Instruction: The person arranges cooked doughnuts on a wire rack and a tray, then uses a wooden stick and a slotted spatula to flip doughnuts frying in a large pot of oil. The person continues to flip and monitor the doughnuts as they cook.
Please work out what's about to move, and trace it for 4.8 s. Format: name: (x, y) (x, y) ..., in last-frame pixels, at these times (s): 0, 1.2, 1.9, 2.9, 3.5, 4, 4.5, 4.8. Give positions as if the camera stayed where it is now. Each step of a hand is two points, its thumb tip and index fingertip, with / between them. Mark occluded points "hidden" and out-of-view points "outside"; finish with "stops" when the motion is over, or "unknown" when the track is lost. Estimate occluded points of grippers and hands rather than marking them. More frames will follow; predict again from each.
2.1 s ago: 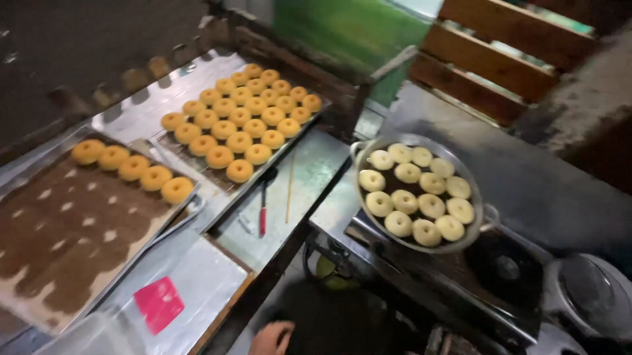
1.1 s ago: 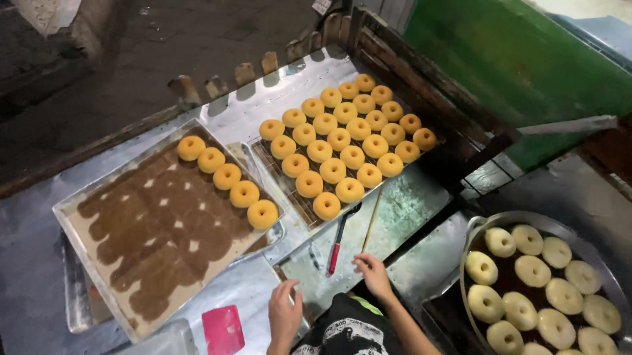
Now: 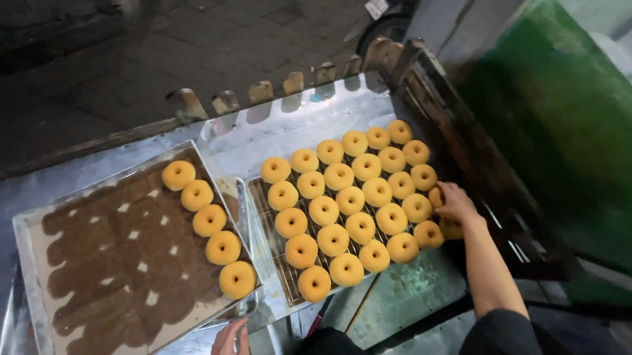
golden fried doughnut: (438, 197) (209, 291) stops
golden fried doughnut: (424, 177) (424, 177) (424, 177) (425, 174) (293, 207) (193, 260) stops
left hand: (243, 328)/(248, 321) (163, 234)/(163, 226) (177, 185)/(165, 185) (191, 248)/(177, 242) (196, 283)/(187, 271) (170, 278)/(165, 271) (210, 274)/(188, 247) (206, 270)/(187, 242)
right hand: (435, 214)/(437, 180) (229, 291)/(226, 271) (350, 215)/(350, 204) (414, 173)/(436, 156) (287, 214)/(278, 199) (225, 251)/(218, 224) (421, 164)/(434, 133) (412, 167)/(418, 131)

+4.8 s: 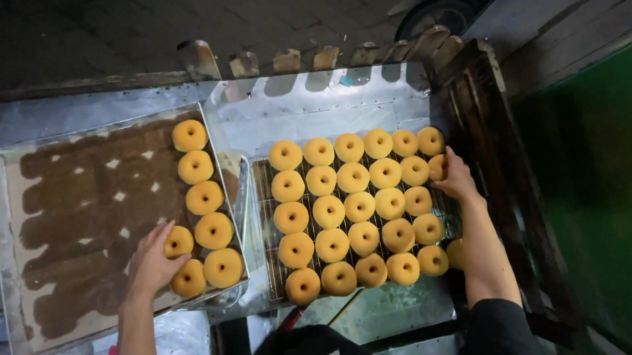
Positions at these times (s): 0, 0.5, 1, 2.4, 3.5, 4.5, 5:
golden fried doughnut: (438, 168) (415, 178) (155, 205) (165, 213) stops
golden fried doughnut: (430, 141) (430, 141) (430, 141) (385, 143) (155, 180) stops
golden fried doughnut: (404, 142) (404, 142) (404, 142) hidden (401, 139) (142, 148) (150, 149)
left hand: (189, 255)/(173, 220) (190, 234)/(164, 217) (138, 244)/(134, 235) (140, 217)/(139, 207) (132, 221)/(131, 213) (139, 190)/(130, 185) (141, 153)/(130, 146)
right hand: (432, 185)/(449, 146) (446, 174)/(422, 166) (154, 234)/(140, 192) (406, 137)/(383, 127) (402, 158)/(401, 123) (148, 165)/(139, 139) (392, 162)/(407, 136)

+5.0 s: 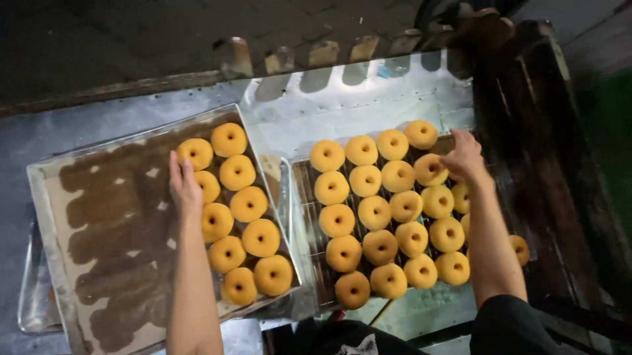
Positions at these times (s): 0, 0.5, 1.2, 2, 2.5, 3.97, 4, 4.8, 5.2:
golden fried doughnut: (456, 168) (470, 167) (199, 306) (205, 304) stops
golden fried doughnut: (462, 197) (462, 197) (462, 197) (462, 197) (463, 197) (327, 228) (302, 240) (189, 268) (189, 268)
left hand: (185, 161)/(172, 153) (157, 245)/(146, 232) (175, 299)/(175, 283) (206, 281)/(195, 270) (215, 249)/(196, 236) (168, 285)/(160, 271) (172, 299)/(165, 285) (161, 261)/(151, 249) (172, 261)/(159, 253)
right hand: (435, 158)/(451, 130) (459, 178)/(480, 150) (204, 321)/(188, 291) (440, 208)/(448, 189) (465, 213)/(468, 176) (328, 252)/(326, 208) (305, 264)/(296, 218) (431, 234)/(444, 211) (468, 235)/(473, 199)

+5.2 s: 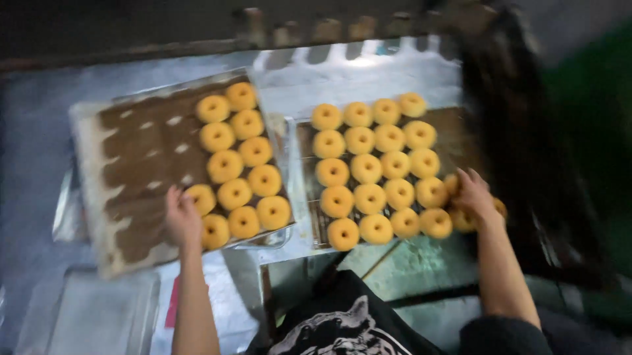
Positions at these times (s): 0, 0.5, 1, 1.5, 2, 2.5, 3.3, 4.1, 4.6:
golden fried doughnut: (455, 185) (475, 182) (209, 171) (189, 168) stops
golden fried doughnut: (464, 218) (464, 218) (464, 218) (464, 218) (461, 214) (481, 194) (175, 141) (182, 142) (182, 142)
left hand: (185, 194)/(174, 187) (180, 200)/(176, 190) (167, 203)/(167, 193) (171, 177)/(173, 171) (182, 203)/(178, 196) (169, 214)/(163, 205) (152, 170)/(149, 162) (184, 136)/(174, 124) (149, 152)/(145, 143)
right hand: (450, 202)/(456, 169) (482, 181)/(489, 171) (199, 174)/(200, 159) (295, 177)/(296, 159) (449, 230)/(457, 194) (476, 189)/(496, 174) (163, 158)/(164, 131) (402, 120)/(407, 87) (420, 87)/(407, 81)

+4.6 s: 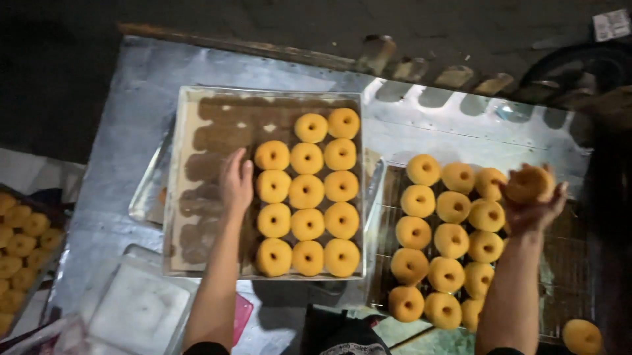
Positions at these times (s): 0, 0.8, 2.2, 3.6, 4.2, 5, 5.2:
golden fried doughnut: (528, 185) (275, 120) stops
golden fried doughnut: (526, 222) (526, 222) (270, 261) (236, 255) stops
golden fried doughnut: (521, 255) (521, 255) (521, 255) (545, 252) (255, 234) (233, 219) (233, 219)
left hand: (246, 162)/(243, 150) (252, 170)/(247, 157) (206, 272)/(201, 256) (220, 238)/(220, 229) (212, 236)/(213, 225) (208, 234)/(211, 221) (214, 231)/(216, 218)
right hand: (564, 184)/(544, 167) (322, 146)/(326, 120) (263, 272)/(253, 255) (527, 249)/(561, 237) (245, 237)/(244, 215) (263, 237)/(268, 219) (315, 242)/(320, 231)

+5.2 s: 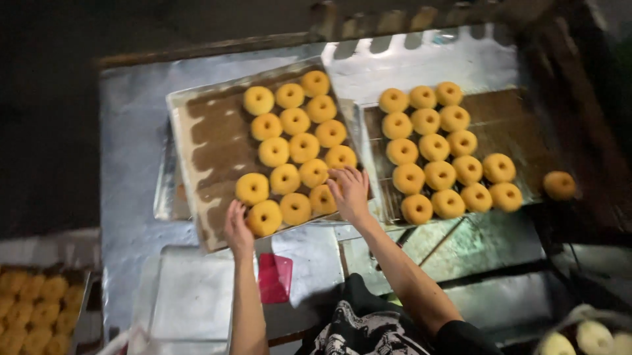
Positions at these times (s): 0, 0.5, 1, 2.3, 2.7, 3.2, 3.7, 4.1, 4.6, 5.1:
golden fried doughnut: (499, 168) (498, 164) (505, 162) (242, 162) stops
golden fried doughnut: (506, 196) (506, 196) (506, 196) (506, 196) (498, 200) (495, 190) (509, 191) (404, 136) (229, 133) (240, 133)
left hand: (238, 210)/(235, 201) (238, 210)/(233, 202) (228, 214)/(223, 207) (230, 183)/(223, 180) (223, 189)/(211, 188) (222, 214)/(209, 212) (229, 213)/(220, 204) (230, 206)/(222, 200) (229, 204)/(221, 198) (232, 207)/(227, 200)
right hand: (328, 181)/(329, 172) (488, 172)/(506, 153) (487, 173)/(507, 151) (423, 174)/(430, 157) (489, 219)/(501, 185) (486, 208)/(506, 179) (500, 201)/(514, 177) (408, 122)/(398, 117) (225, 147)/(221, 125) (474, 161)/(489, 146)

